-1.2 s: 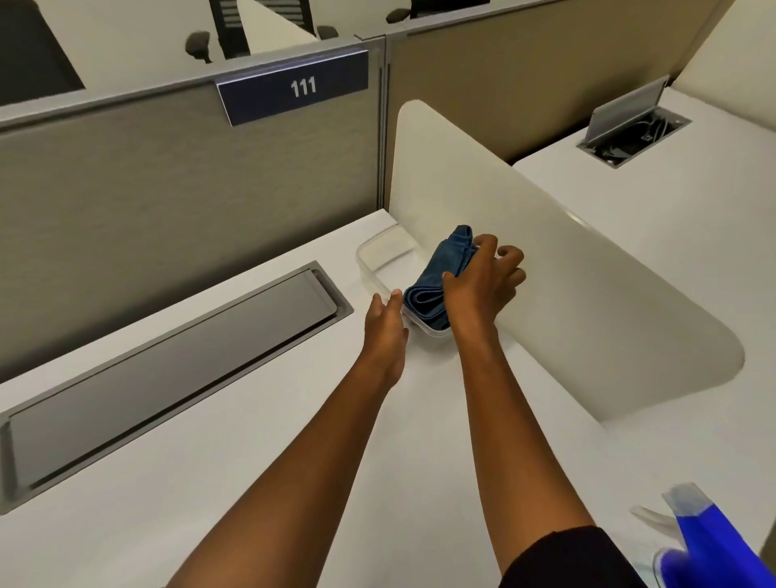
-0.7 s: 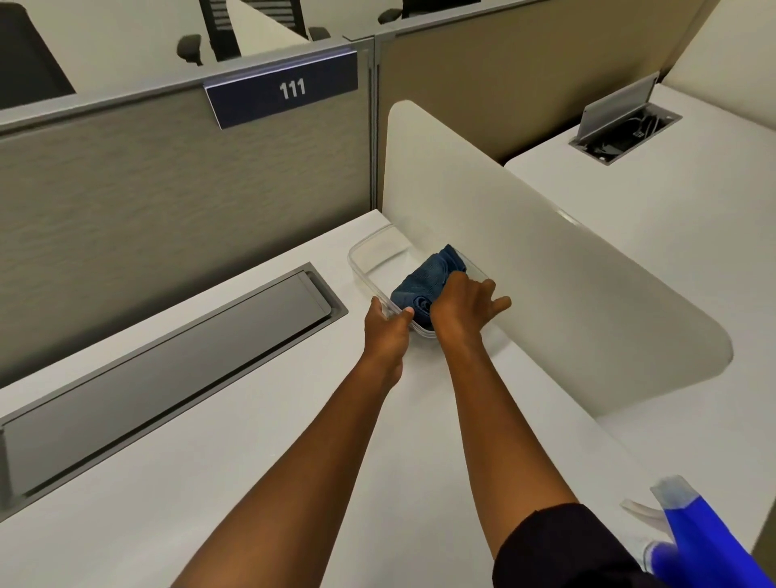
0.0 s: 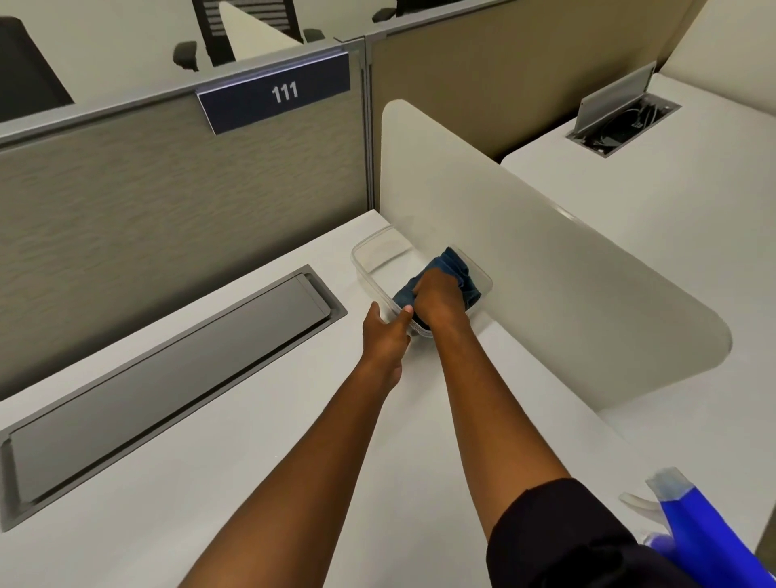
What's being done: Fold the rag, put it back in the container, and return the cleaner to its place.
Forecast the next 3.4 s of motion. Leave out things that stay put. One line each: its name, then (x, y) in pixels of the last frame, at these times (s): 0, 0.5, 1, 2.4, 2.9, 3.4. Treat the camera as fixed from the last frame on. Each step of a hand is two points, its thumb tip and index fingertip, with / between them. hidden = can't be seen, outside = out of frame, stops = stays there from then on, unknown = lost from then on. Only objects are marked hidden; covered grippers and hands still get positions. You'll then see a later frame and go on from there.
spray bottle of blue cleaner: (686, 548) (686, 548) (686, 548) (566, 326) (421, 200) (397, 217)
left hand: (410, 308)/(375, 304) (398, 310)/(369, 309) (392, 340)/(365, 330) (384, 323)/(361, 312) (377, 296)/(353, 290) (395, 296)/(363, 291)
right hand: (418, 301)/(421, 292) (405, 319)/(407, 304) outside (589, 290)/(608, 263) (419, 153)/(434, 132) (397, 186)/(399, 157)

